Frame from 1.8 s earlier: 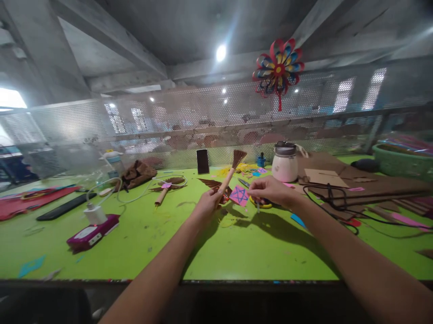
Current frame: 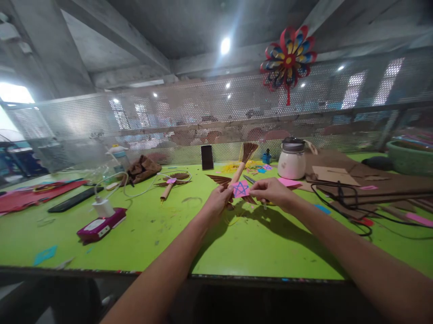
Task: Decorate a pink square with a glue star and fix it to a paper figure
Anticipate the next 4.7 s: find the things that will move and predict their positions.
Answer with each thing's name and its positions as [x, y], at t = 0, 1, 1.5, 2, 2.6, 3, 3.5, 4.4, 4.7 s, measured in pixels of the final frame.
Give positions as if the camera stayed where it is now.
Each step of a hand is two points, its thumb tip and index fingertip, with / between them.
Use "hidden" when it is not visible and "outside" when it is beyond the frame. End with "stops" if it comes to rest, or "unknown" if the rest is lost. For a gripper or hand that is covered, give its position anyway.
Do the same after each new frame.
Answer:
brown paper figure with pleated fan and yellow strings: [235, 180] [244, 180] [246, 184] stops
left hand: [235, 188]/[235, 191] [242, 191]/[242, 192] [243, 196]/[243, 196] [245, 194]/[243, 198] [243, 193]/[242, 197] [244, 193]/[242, 197] [244, 194]/[242, 198] [242, 195]/[239, 199] [242, 195]/[238, 202]
right hand: [248, 193]/[252, 197] [253, 181]/[257, 187] [251, 185]/[257, 191] stops

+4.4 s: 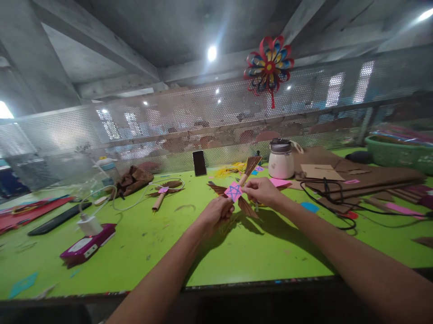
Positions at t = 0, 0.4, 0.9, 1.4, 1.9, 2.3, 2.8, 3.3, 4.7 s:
left hand: [234, 200]/[231, 204] [233, 201]/[230, 207] [233, 200]/[231, 203] [233, 201]/[232, 204] [233, 200]/[231, 204] [232, 198]/[232, 201] [236, 201]/[234, 205] [241, 199]/[239, 211] [233, 194]/[230, 203]
right hand: [241, 190]/[247, 196] [241, 190]/[246, 196] [239, 190]/[245, 196] [238, 189]/[246, 197] [238, 189]/[246, 197] [240, 190]/[246, 196] [246, 176]/[248, 185] [245, 179]/[246, 185] [260, 161]/[262, 168]

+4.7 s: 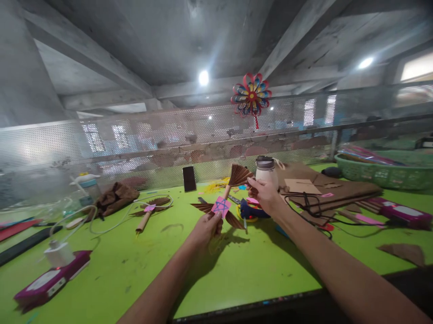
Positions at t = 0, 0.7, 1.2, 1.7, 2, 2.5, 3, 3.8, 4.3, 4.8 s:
left hand: [223, 211]/[220, 221] [224, 210]/[223, 219] [225, 211]/[225, 219] [225, 214]/[227, 220] [222, 218]/[225, 213] [220, 218]/[214, 217] [218, 220]/[216, 222] [217, 218]/[218, 221] [221, 218]/[220, 222] [221, 218]/[221, 221]
right hand: [247, 179]/[250, 185] [229, 202]/[229, 202] [228, 203]/[227, 201] [257, 174]/[256, 177] [252, 176]/[256, 187] [252, 176]/[253, 184] [243, 183]/[247, 191] [224, 205]/[229, 211] [224, 205]/[230, 213] [224, 205]/[230, 215]

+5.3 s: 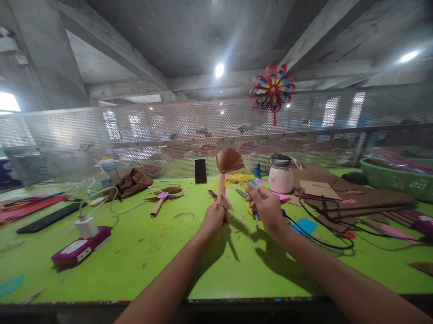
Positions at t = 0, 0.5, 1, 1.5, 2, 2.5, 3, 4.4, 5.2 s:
brown paper figure with pleated fan and yellow strings: [222, 189] [228, 189] [241, 196] [244, 197] [245, 198] [232, 191] [214, 183] stops
pink paper square with blue star: [232, 197] [229, 197] [240, 206] [242, 207] [243, 206] [231, 193] [216, 186] stops
left hand: [229, 202]/[227, 209] [231, 201]/[234, 216] [240, 212]/[247, 231] [243, 212]/[249, 226] [242, 214]/[245, 219] [236, 201]/[240, 203] [222, 192]/[228, 196] [219, 191]/[224, 195] [219, 192]/[222, 193]
right hand: [248, 186]/[249, 196] [248, 186]/[243, 195] [245, 191]/[242, 193] [248, 191]/[247, 195] [247, 190]/[247, 194] [253, 182]/[239, 193] [226, 232]/[218, 221] [219, 224]/[230, 233] [218, 228]/[228, 238]

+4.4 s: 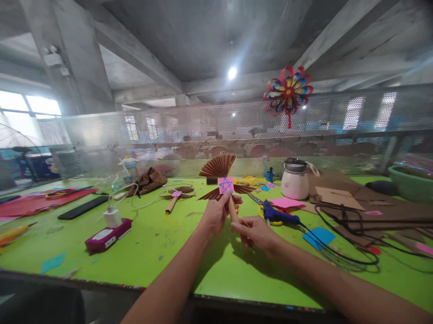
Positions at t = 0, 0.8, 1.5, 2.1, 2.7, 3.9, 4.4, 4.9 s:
brown paper figure with pleated fan and yellow strings: [225, 184] [224, 184] [226, 184] [228, 185] [227, 184] [198, 198] [190, 185] [184, 175]
pink paper square with blue star: [226, 185] [225, 186] [227, 186] [229, 188] [228, 185] [200, 195] [192, 183] [185, 173]
left hand: [231, 191]/[236, 196] [232, 193]/[234, 194] [232, 194]/[237, 195] [235, 197]/[233, 197] [233, 194]/[235, 195] [204, 193]/[207, 194] unknown
right hand: [231, 223]/[241, 234] [230, 228]/[239, 238] [229, 228]/[242, 238] [227, 232]/[240, 240] [227, 233]/[238, 244] [237, 281]/[229, 282] [239, 249]/[241, 258] [239, 263]/[237, 271]

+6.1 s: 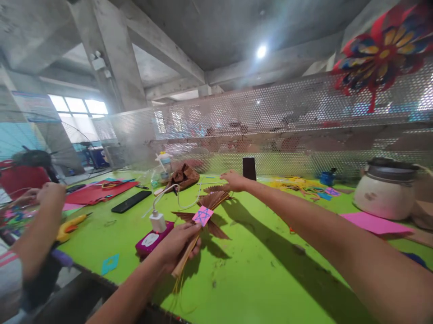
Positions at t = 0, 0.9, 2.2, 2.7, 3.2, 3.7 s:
brown paper figure with pleated fan and yellow strings: [202, 219] [217, 191] [225, 193] stops
pink paper square with blue star: [202, 216] [221, 184] stops
brown paper figure with small pink patch: [221, 187] [229, 190] [236, 202] stops
left hand: [205, 225]/[200, 234] [222, 186]/[222, 189] [225, 196]/[223, 199] [295, 216]/[296, 220] [277, 207]/[279, 209] [274, 197]/[269, 207]

